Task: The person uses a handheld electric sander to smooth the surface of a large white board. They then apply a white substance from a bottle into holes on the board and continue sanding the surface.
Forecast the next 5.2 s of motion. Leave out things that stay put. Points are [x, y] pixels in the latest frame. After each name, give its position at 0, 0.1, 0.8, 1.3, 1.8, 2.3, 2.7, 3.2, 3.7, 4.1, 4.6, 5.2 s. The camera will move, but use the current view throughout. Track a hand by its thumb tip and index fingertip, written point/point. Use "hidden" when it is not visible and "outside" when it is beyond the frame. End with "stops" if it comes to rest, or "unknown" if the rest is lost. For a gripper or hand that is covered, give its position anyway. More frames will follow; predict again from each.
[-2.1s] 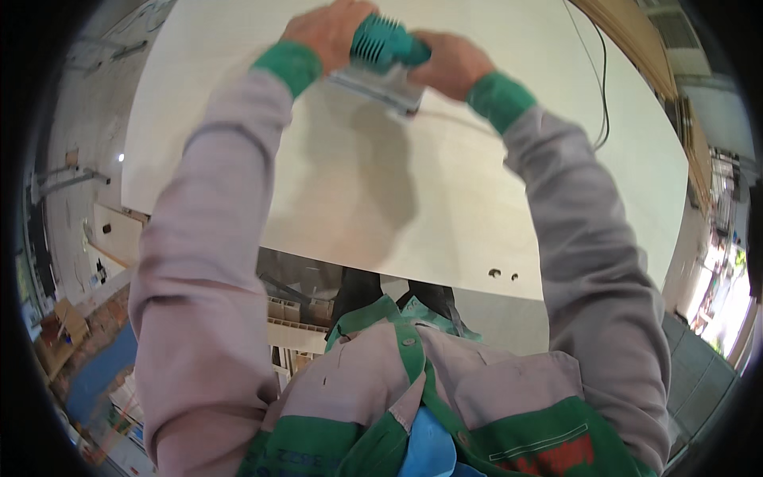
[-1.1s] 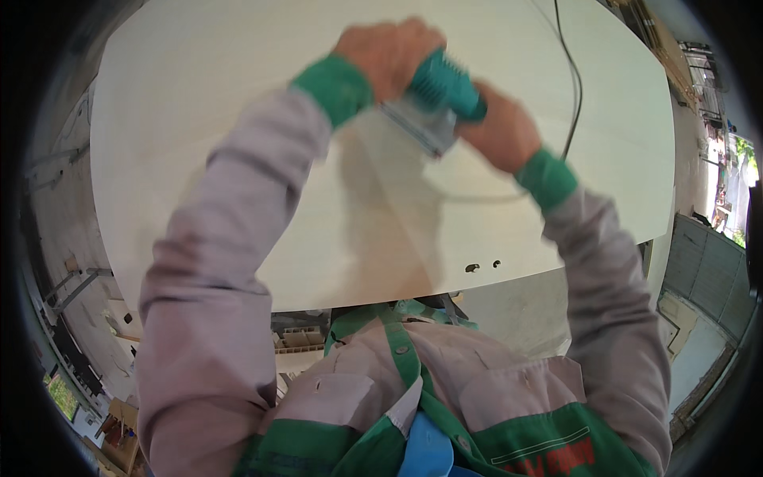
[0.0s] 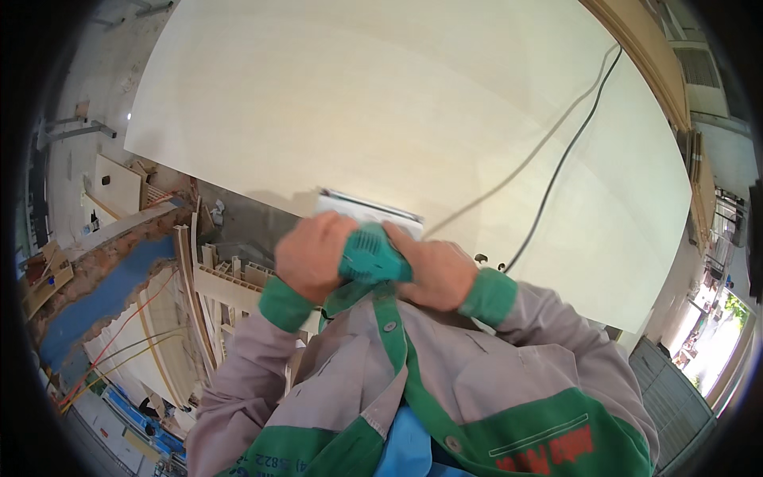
teal electric sander: [372, 242] [350, 179] [385, 215] [249, 58] [351, 22] [209, 76] outside [188, 153] [414, 226] [239, 198] [128, 141] [164, 138]
left hand: [353, 229]/[357, 211] [326, 161]/[333, 137] [362, 214]/[362, 196] [229, 52]/[237, 29] outside [191, 64]/[197, 46] outside [179, 153]/[174, 129] [414, 245]/[417, 223] [218, 195]/[213, 181] [120, 137]/[119, 121] [150, 127]/[153, 109]
right hand: [408, 278]/[401, 218] [385, 205]/[380, 158] [422, 246]/[425, 219] [273, 68]/[286, 47] [365, 44]/[377, 34] [227, 94]/[241, 70] outside [215, 168]/[210, 131] [459, 287]/[459, 252] [277, 225]/[282, 198] [136, 147]/[147, 129] [176, 159]/[192, 136]

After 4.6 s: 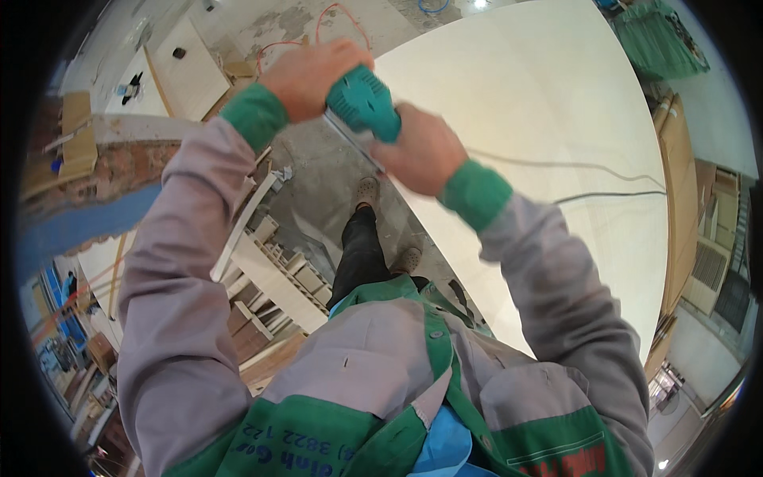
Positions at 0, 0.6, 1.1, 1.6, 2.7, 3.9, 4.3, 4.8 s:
teal electric sander: [361, 110] [445, 189] [492, 155] [602, 103] [532, 366] [504, 41] [591, 164] [579, 231]
left hand: [344, 84]/[369, 66] [441, 158]/[464, 145] [488, 140]/[515, 121] [346, 87]/[336, 83] [439, 227]/[434, 220] unknown
right hand: [384, 143]/[401, 127] [447, 229]/[466, 213] [470, 176]/[528, 130] [601, 92]/[636, 95] [524, 385]/[561, 366] [504, 46]/[533, 6] [593, 171]/[630, 160] [574, 237]/[618, 228]

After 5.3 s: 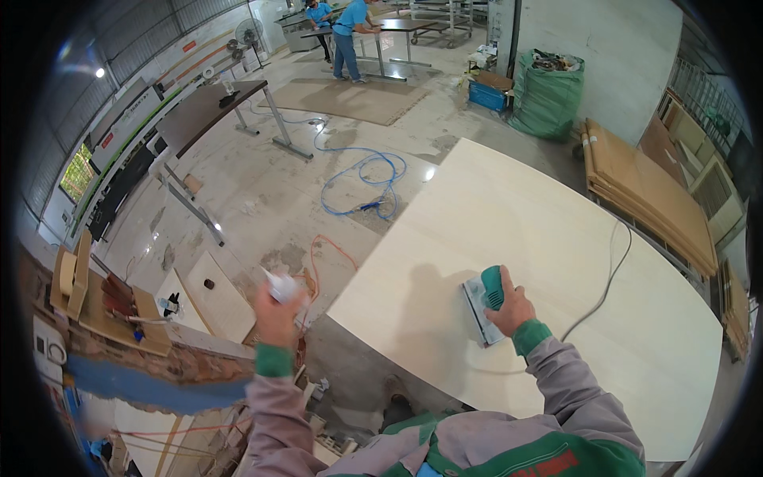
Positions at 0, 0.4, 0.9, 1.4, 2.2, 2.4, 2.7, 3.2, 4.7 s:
teal electric sander: [486, 301] [599, 324] [664, 359] [620, 418] [686, 374] [696, 369] [694, 408] [695, 435] [714, 387]
small white glue bottle: [281, 287] [402, 445] outside outside outside outside outside hidden hidden
left hand: [297, 293]/[280, 278] [417, 438]/[397, 431] outside outside outside outside outside unknown
right hand: [490, 315]/[508, 266] [601, 328]/[620, 289] [667, 357]/[683, 331] [618, 419]/[631, 384] [686, 375]/[697, 346] [696, 370]/[707, 344] [694, 408]/[705, 384] [694, 435]/[706, 415] [713, 388]/[721, 366]

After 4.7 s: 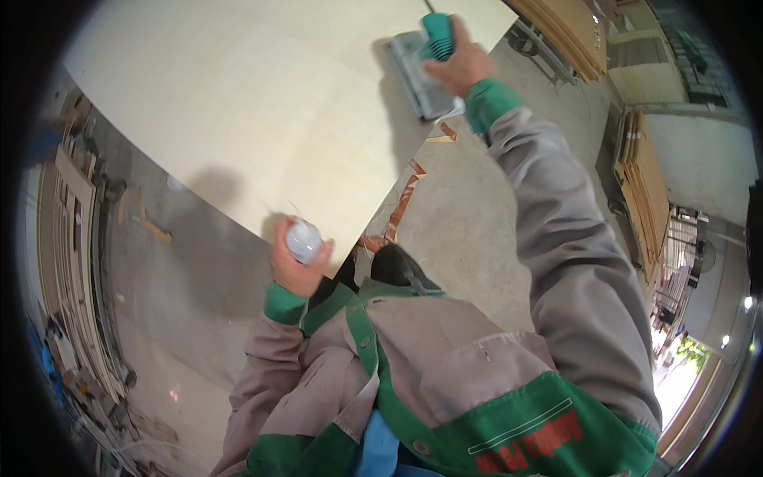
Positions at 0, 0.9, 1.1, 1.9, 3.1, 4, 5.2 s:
teal electric sander: [427, 62] [326, 49] [310, 71] [351, 46] [321, 19] stops
small white glue bottle: [303, 241] [401, 294] [406, 282] [384, 254] [420, 184] [402, 215] [401, 211]
left hand: [323, 245]/[297, 223] [402, 292]/[383, 292] [412, 278]/[390, 281] [399, 249]/[374, 255] [338, 238]/[344, 230] [317, 273]/[315, 261] [319, 272]/[318, 260]
right hand: [426, 66]/[455, 18] [335, 48]/[288, 1] [326, 72]/[272, 25] [399, 57]/[379, 25] [436, 201]/[410, 181] [409, 227]/[398, 213] [409, 223]/[397, 208]

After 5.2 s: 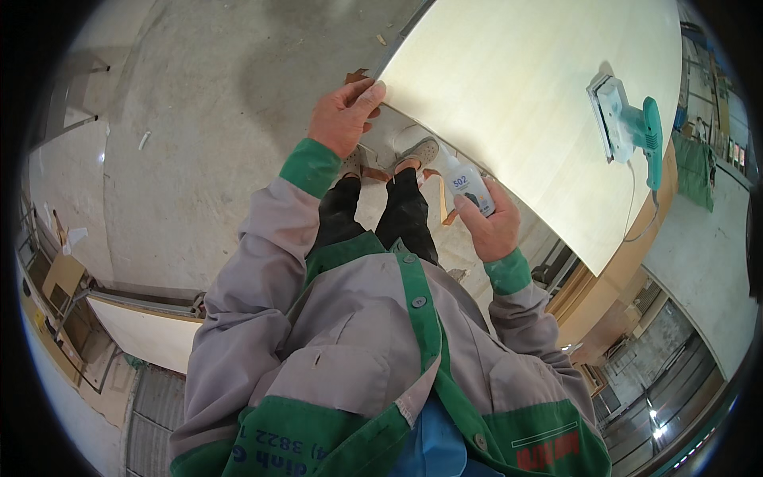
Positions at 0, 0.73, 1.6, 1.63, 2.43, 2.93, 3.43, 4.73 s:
teal electric sander: [631, 124] [631, 124] [631, 124] [631, 124] [631, 124] [631, 124] [631, 124] [574, 165]
small white glue bottle: [469, 190] [472, 194] [487, 215] [488, 210] [499, 221] [506, 230] [511, 234] [536, 30]
left hand: [383, 87]/[379, 87] [384, 87]/[377, 87] [381, 91]/[373, 88] [382, 90]/[373, 87] [381, 88]/[375, 87] [379, 88]/[373, 87] [411, 131]/[379, 106] [629, 190]/[620, 170]
right hand: [459, 201]/[467, 184] [464, 205]/[471, 190] [478, 224]/[483, 207] [479, 224]/[484, 206] [487, 232]/[494, 216] [492, 239]/[498, 225] [494, 241]/[507, 221] [601, 214]/[596, 191]

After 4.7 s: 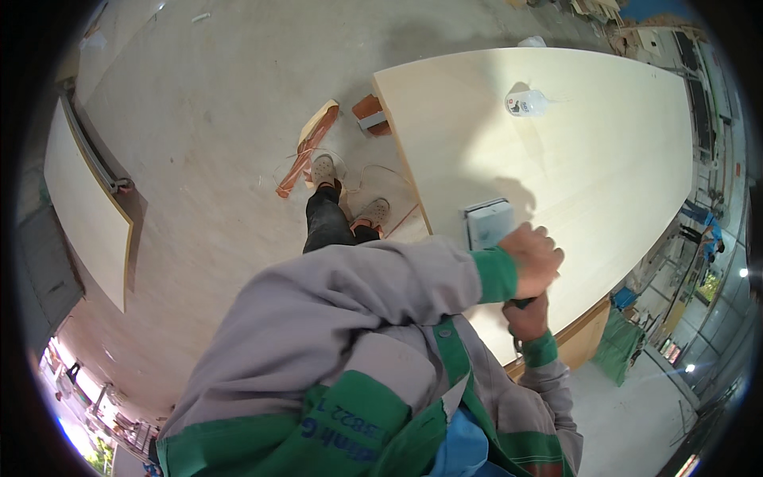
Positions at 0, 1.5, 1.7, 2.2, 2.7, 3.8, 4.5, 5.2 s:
teal electric sander: [501, 244] [434, 180] [419, 89] [423, 120] [446, 208] [483, 253] [484, 230] [460, 230]
left hand: [547, 284]/[546, 262] [477, 162]/[466, 154] [443, 24]/[433, 30] [435, 49]/[421, 53] [472, 182]/[460, 173] [346, 166]/[359, 170] [288, 71]/[332, 80] [434, 199]/[450, 171]
right hand: [507, 300]/[511, 277] [432, 223]/[473, 173] [410, 109]/[450, 80] [398, 115]/[442, 83] [455, 250]/[480, 198] [478, 298]/[491, 270] [470, 268]/[474, 265] [441, 271]/[449, 259]

